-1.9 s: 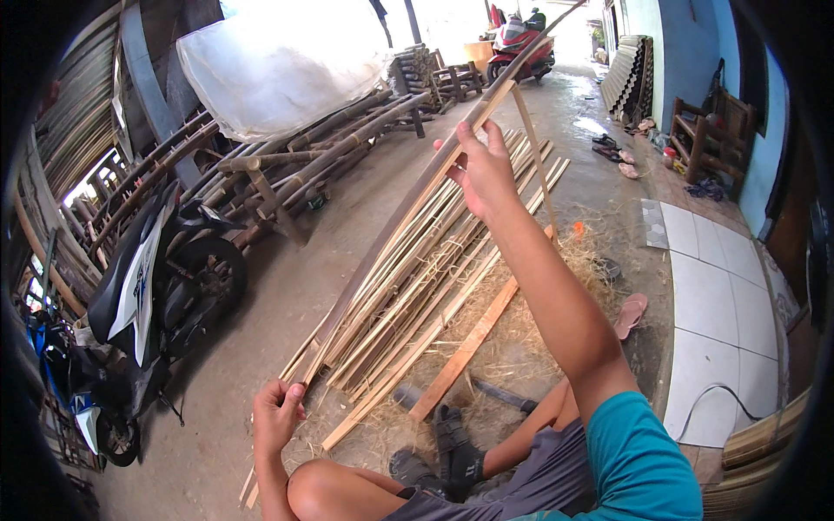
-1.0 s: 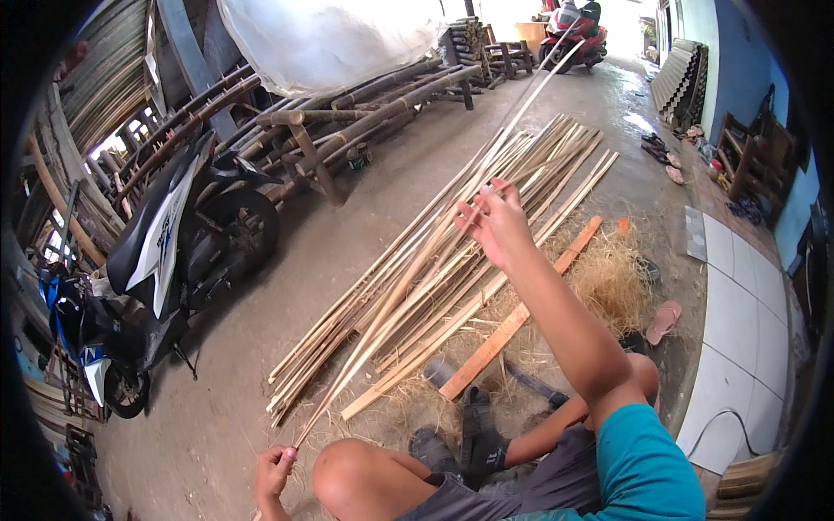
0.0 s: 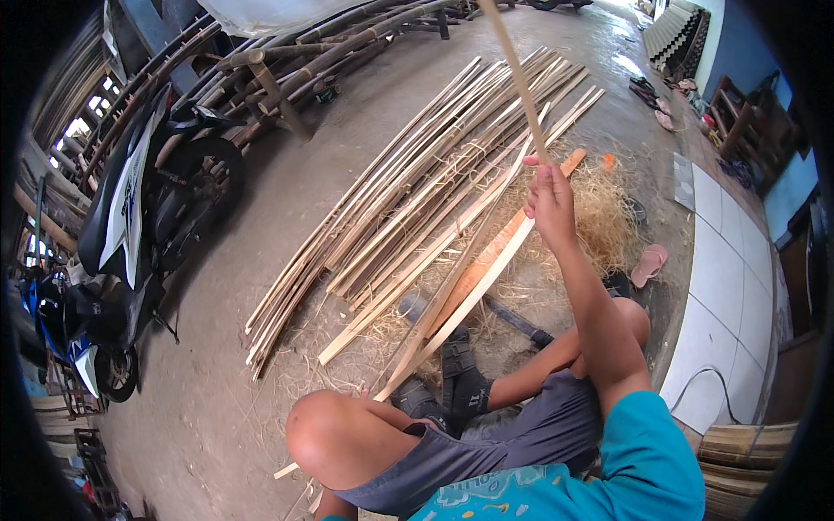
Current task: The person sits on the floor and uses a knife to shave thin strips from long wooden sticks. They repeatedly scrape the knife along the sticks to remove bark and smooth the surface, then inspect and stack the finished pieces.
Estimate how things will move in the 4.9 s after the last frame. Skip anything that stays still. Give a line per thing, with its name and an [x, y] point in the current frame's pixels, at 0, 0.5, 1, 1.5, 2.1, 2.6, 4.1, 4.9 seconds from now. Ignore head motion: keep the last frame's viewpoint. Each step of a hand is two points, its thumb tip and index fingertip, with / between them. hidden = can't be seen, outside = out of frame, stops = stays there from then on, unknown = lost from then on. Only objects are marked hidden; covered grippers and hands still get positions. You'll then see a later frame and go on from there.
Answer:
dark bark-covered bamboo strip: [447, 287] [440, 264] [440, 264] [440, 264] [435, 259] [407, 269] [496, 215] [392, 322]
pale bent bamboo offcut strip: [528, 224] [539, 210] [539, 301] [618, 224] [656, 279] [638, 259] stops
thin pale bamboo strip: [476, 241] [476, 241] [476, 241] [476, 241] [476, 241] [476, 241] [501, 211] [428, 290]
left hand: [365, 428]/[359, 426] [342, 416]/[332, 409] [308, 383]/[296, 369] [333, 346]/[306, 325] [355, 354]/[348, 342] [374, 349]/[365, 338] [379, 374]/[366, 358] [381, 364]/[371, 362]
right hand: [545, 166]/[525, 162] [545, 185]/[528, 175] [553, 304]/[561, 286] [654, 270]/[655, 272] [634, 351]/[635, 351] [634, 306]/[633, 302] [501, 198]/[489, 212] [406, 336]/[385, 289]

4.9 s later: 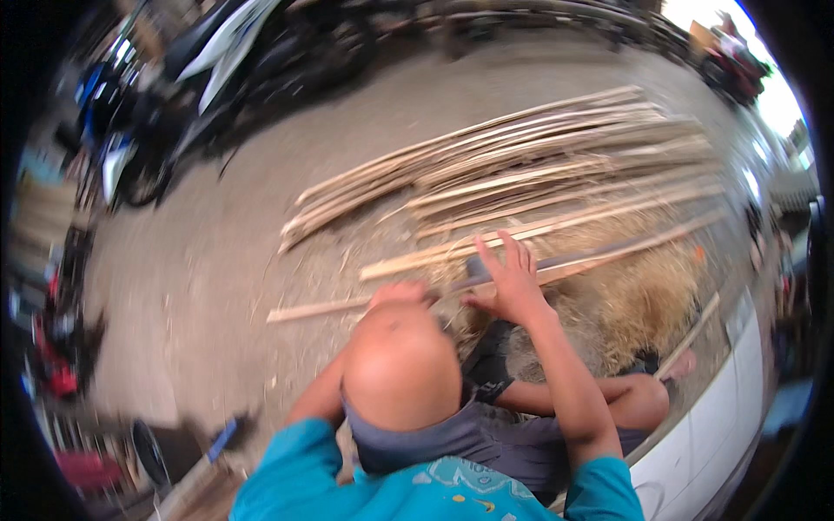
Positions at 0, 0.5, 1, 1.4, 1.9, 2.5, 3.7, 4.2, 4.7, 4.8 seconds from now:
dark bark-covered bamboo strip: [489, 277] [477, 283] [517, 272] [562, 266] [571, 269] [560, 252] [570, 258] [582, 255] [588, 255] [578, 249]
thin pale bamboo strip: [528, 265] [469, 280] [524, 275] [569, 270] [583, 274] [573, 258] [581, 263] [590, 259] [596, 260] [584, 253]
left hand: [434, 306]/[424, 298] [271, 271]/[289, 270] [377, 324]/[370, 317] [358, 333]/[352, 329] [398, 267]/[394, 258] [530, 271]/[517, 283] [513, 279]/[505, 289] [504, 275]/[496, 285] [509, 276]/[499, 286] [494, 272]/[485, 281]
right hand: [473, 293]/[482, 239] [472, 282]/[480, 277] [468, 300]/[489, 262] [602, 247]/[580, 248] [567, 262]/[547, 275] [560, 240]/[534, 254] [649, 348]/[648, 351] [629, 365]/[631, 368] [634, 380]/[635, 380] [665, 333]/[659, 336]

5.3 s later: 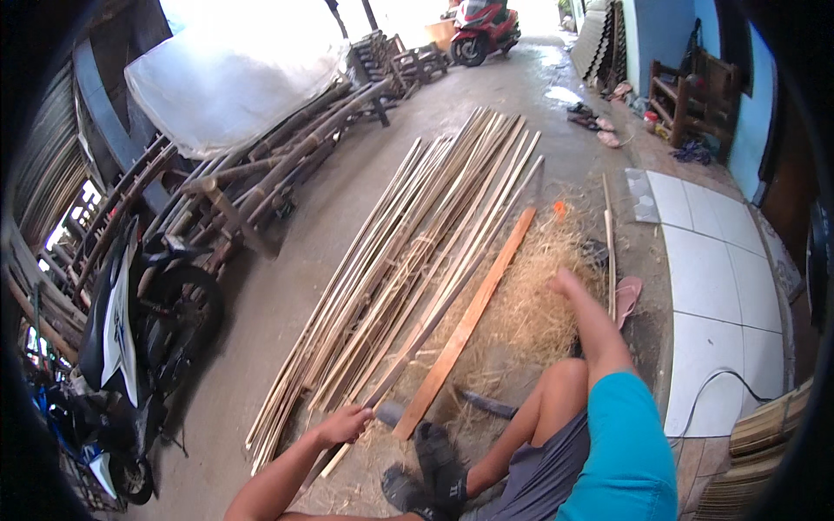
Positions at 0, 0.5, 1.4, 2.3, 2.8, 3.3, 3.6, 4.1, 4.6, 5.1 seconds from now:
dark bark-covered bamboo strip: [417, 341] [438, 319] [448, 333] [447, 336] [442, 339] [448, 341] [443, 344] [434, 341] stops
left hand: [373, 411]/[375, 421] [387, 398]/[389, 409] [409, 406]/[405, 420] [404, 409]/[406, 411] [406, 401]/[413, 406] [407, 412]/[415, 416] [399, 398]/[408, 413] [397, 401]/[393, 417] [408, 402]/[407, 416] [403, 399]/[400, 413]
right hand: [548, 281]/[556, 280] [590, 207]/[585, 211] [400, 418]/[398, 426] [420, 405]/[416, 407] [409, 404]/[407, 409] [398, 407]/[399, 401] [414, 403]/[400, 408] [398, 414]/[413, 383] [410, 414]/[418, 414] [416, 405]/[420, 406]

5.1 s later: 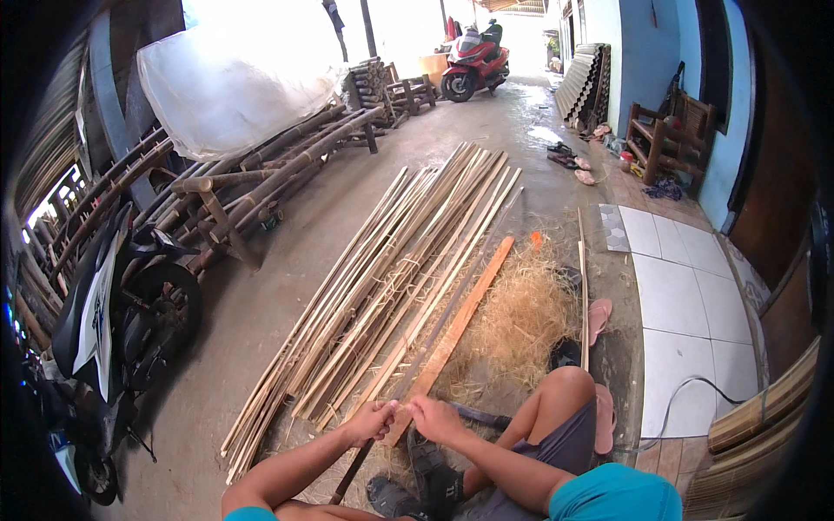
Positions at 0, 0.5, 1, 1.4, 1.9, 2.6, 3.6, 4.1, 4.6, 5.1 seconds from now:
dark bark-covered bamboo strip: [427, 349] [439, 345] [438, 349] [435, 353] [441, 348] [438, 373] [424, 389] [425, 378] stops
thin pale bamboo strip: hidden hidden hidden hidden [446, 349] [441, 374] [428, 391] [432, 380] stops
left hand: [396, 403]/[392, 417] [400, 401]/[398, 420] [397, 410]/[399, 422] [405, 411]/[406, 410] [404, 412]/[408, 417] [429, 396]/[424, 390] [417, 410]/[409, 408] stops
right hand: [409, 408]/[411, 410] [401, 429]/[401, 432] [398, 429]/[398, 434] [408, 403]/[410, 402] [403, 400]/[402, 401] [389, 430]/[387, 429] [402, 446]/[407, 444] stops

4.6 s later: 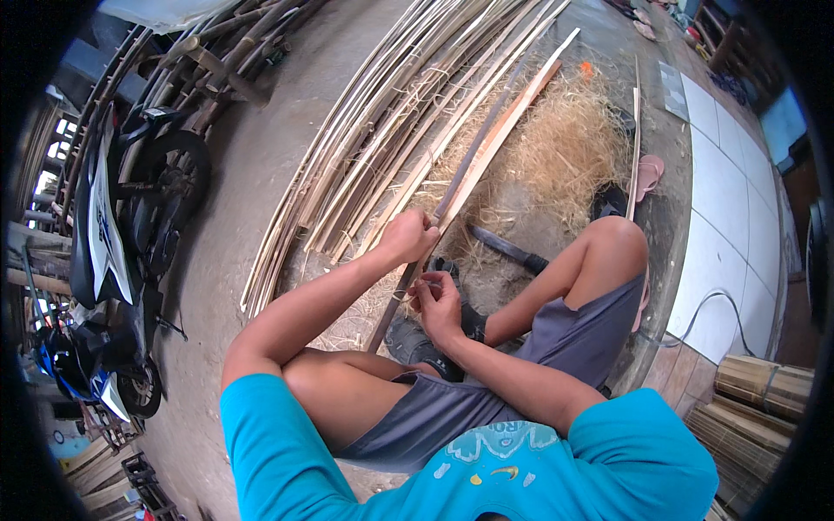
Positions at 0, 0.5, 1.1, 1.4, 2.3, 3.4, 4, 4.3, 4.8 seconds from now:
dark bark-covered bamboo strip: [447, 198] [448, 202] [436, 202] [438, 206] [420, 225] [354, 139] [266, 203] [297, 155] [297, 155]
thin pale bamboo strip: [460, 202] [461, 206] [455, 205] [458, 210] [440, 223] [359, 141] [276, 204] hidden hidden
left hand: [437, 231]/[422, 228] [440, 233]/[428, 228] [431, 235]/[417, 226] [431, 236]/[417, 229] [402, 245]/[409, 259] [335, 231]/[341, 243] [265, 236]/[247, 221] [327, 280]/[314, 255] [353, 305]/[345, 295]
right hand: [419, 281]/[422, 279] [419, 282]/[423, 280] [414, 291]/[409, 281] [407, 293]/[409, 280] [413, 261]/[414, 257] [364, 105]/[369, 106] [662, 177]/[652, 180] [627, 226]/[624, 229] [539, 284]/[543, 260]

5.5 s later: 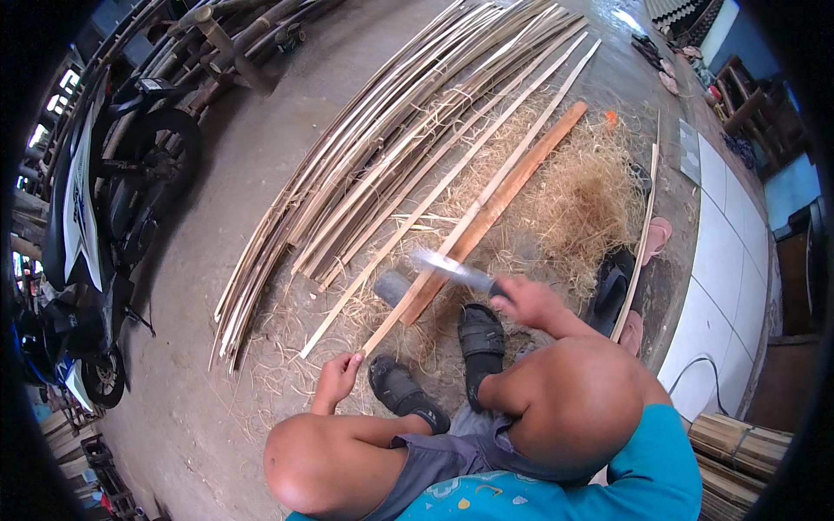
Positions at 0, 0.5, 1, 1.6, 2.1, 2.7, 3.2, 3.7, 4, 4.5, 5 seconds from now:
dark bark-covered bamboo strip: [310, 163] [310, 163] [310, 163] [310, 163] [310, 163] [310, 163] [310, 163] [356, 106] [319, 123] [285, 132] [414, 142]
thin pale bamboo strip: hidden hidden hidden hidden hidden hidden hidden hidden [327, 144] [301, 160] [423, 163]
black-handled knife: [469, 276] [465, 302] [480, 287] [508, 283] [524, 282] [517, 273] [509, 264] stops
long pale split bamboo slat: [473, 211] [467, 228] [475, 225] [475, 225] [475, 225] [453, 262] [475, 232] [483, 209] [465, 211] [451, 197] [451, 197]
long pale bamboo strip: [430, 198] [430, 198] [430, 189] [455, 161] [423, 189] [488, 226] [519, 209] [514, 200] [501, 201] [515, 201] [524, 192]
left hand: [360, 356]/[357, 368] [356, 379]/[354, 389] [330, 318]/[326, 316] [337, 306]/[335, 312] [347, 315]/[339, 320] [409, 333]/[412, 330] [264, 252]/[256, 249] [261, 260]/[255, 252] [250, 255]/[244, 252] [253, 224]/[245, 226] [387, 225]/[375, 230]
right hand: [498, 303]/[502, 278] [505, 319]/[508, 301] [497, 325]/[504, 308] [507, 307]/[509, 301] [518, 306]/[523, 300] [471, 259]/[464, 251] [464, 278]/[462, 278] [460, 251]/[470, 252] [449, 247]/[464, 245] [468, 241]/[470, 241] [494, 236]/[482, 245]

